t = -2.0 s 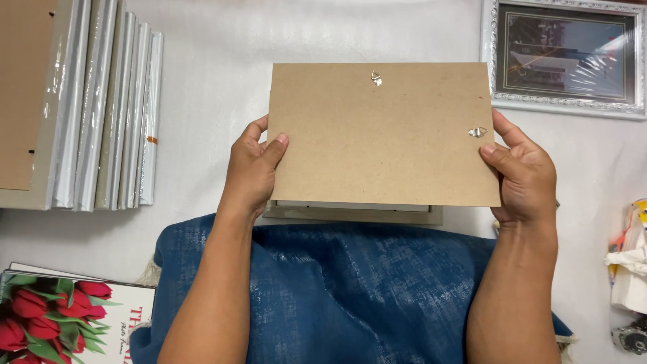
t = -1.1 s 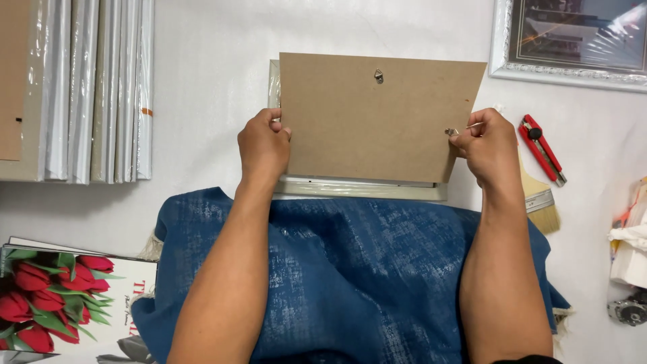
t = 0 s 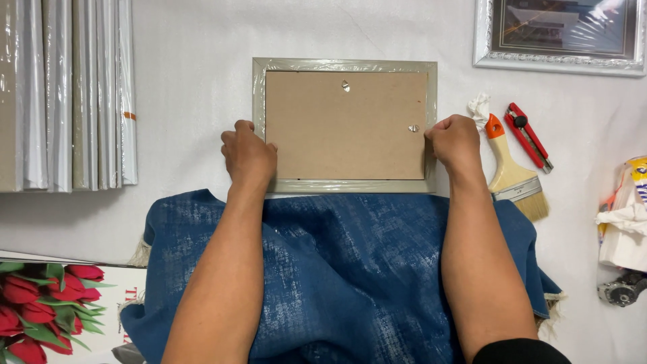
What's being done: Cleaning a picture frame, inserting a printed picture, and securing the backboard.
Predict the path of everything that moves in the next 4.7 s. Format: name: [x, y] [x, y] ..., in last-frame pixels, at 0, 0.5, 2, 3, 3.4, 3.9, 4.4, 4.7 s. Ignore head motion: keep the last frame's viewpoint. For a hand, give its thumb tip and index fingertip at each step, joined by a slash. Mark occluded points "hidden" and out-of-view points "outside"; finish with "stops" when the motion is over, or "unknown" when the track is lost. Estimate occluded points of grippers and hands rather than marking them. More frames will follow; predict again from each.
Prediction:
white ornate picture frame: [345, 125] [344, 128] [341, 128] [341, 128] [340, 138] [343, 144] stops
left hand: [270, 148]/[251, 132] [269, 152]/[254, 140] [267, 147]/[257, 142] [276, 145]/[249, 137] [293, 165]/[260, 145] [291, 160]/[257, 147] [285, 174]/[277, 150] [286, 163]/[285, 150]
right hand: [433, 135]/[431, 135] [429, 134]/[426, 133] [423, 140]/[423, 136] [417, 138]/[432, 135] [392, 165]/[419, 143] [373, 171]/[408, 144] [315, 203]/[307, 178] [317, 205]/[306, 172]

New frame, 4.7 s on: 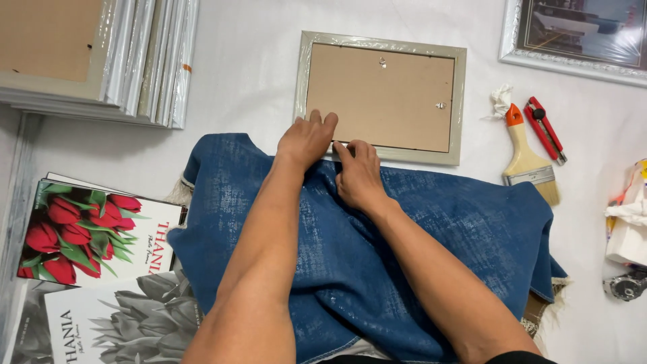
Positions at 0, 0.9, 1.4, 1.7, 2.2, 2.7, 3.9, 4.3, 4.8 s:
brown backboard with metal hangers: [379, 97] [383, 97] [381, 98] [386, 100] [379, 108] [377, 108] [380, 119] [384, 96] [383, 111]
white ornate picture frame: [379, 98] [383, 98] [381, 99] [386, 101] [379, 110] [377, 109] [380, 120] [384, 96] [383, 112]
left hand: [320, 136]/[322, 125] [311, 132]/[303, 129] [308, 137]/[302, 126] [325, 131]/[319, 100] [337, 125]/[318, 89] [335, 121]/[318, 89] [338, 73]/[338, 65] [301, 86]/[297, 88] [313, 101]/[309, 102]
right hand: [344, 174]/[338, 144] [343, 179]/[339, 143] [343, 179]/[338, 144] [359, 165]/[361, 133] [430, 147]/[464, 130] [430, 143]/[463, 113] [431, 84]/[432, 81] [477, 103]/[473, 105] [457, 117]/[457, 120]

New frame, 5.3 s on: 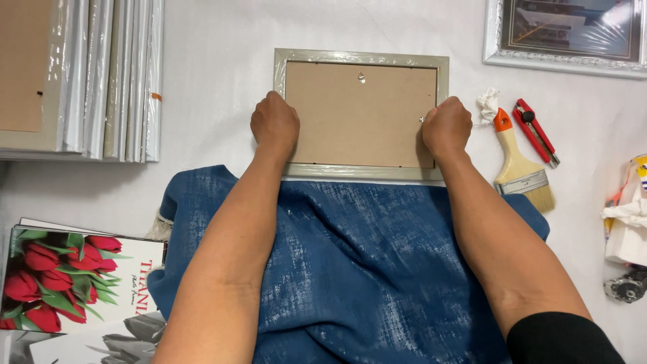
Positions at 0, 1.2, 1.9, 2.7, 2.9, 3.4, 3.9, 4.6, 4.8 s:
brown backboard with metal hangers: [361, 114] [364, 102] [368, 100] [373, 43] hidden hidden hidden hidden hidden
white ornate picture frame: [361, 115] [364, 103] [368, 102] [373, 43] [258, 34] [338, 56] [392, 81] [398, 70] [406, 70]
paintbrush with orange-tipped handle: [518, 165] [518, 165] [518, 165] [518, 165] [518, 165] [518, 165] [518, 165] [581, 126] outside
left hand: [283, 109]/[281, 109] [315, 139]/[314, 140] [394, 132]/[381, 93] [455, 5]/[375, 11] outside [186, 49]/[207, 30] [251, 58]/[278, 66] [264, 47]/[292, 51] [278, 42]/[309, 40]
right hand: [439, 110]/[439, 114] [405, 153]/[406, 155] [427, 128]/[461, 121] [435, 66]/[399, 56] [321, 79]/[292, 36] [472, 77]/[455, 70] [511, 87]/[498, 78] [582, 103]/[603, 108] outside

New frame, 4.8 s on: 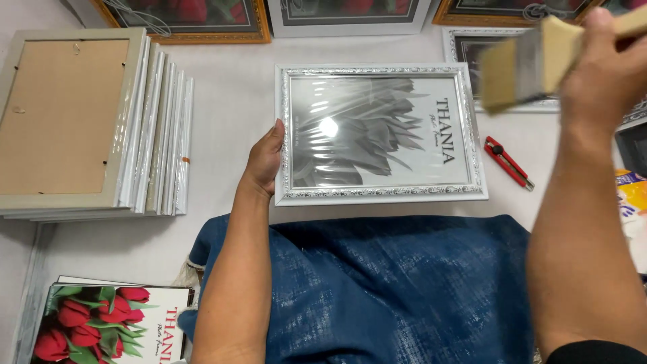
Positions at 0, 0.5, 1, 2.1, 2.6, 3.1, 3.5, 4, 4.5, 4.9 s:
white ornate picture frame: [377, 132] [379, 134] [378, 130] [371, 114] [365, 105] [376, 122] [366, 101] [246, 31] [97, 126] [87, 131]
paintbrush with orange-tipped handle: [561, 53] [389, 55] [510, 58] [284, 145] [489, 146] [503, 193] [496, 192] stops
left hand: [278, 121]/[301, 118] [282, 120]/[298, 119] [282, 117]/[301, 121] [261, 109]/[289, 118] [257, 108]/[274, 108] [265, 117]/[283, 120] [249, 119]/[272, 116] [131, 123]/[146, 104] [61, 206]/[68, 200] [48, 203]/[56, 199]
right hand: [590, 20]/[602, 25] [403, 31]/[404, 43] [504, 62]/[509, 51] [283, 156]/[280, 141] [517, 132]/[515, 131] [524, 170]/[539, 187] [482, 137]/[470, 123] [323, 55]/[322, 37] [159, 91]/[158, 92] [143, 93]/[146, 97]

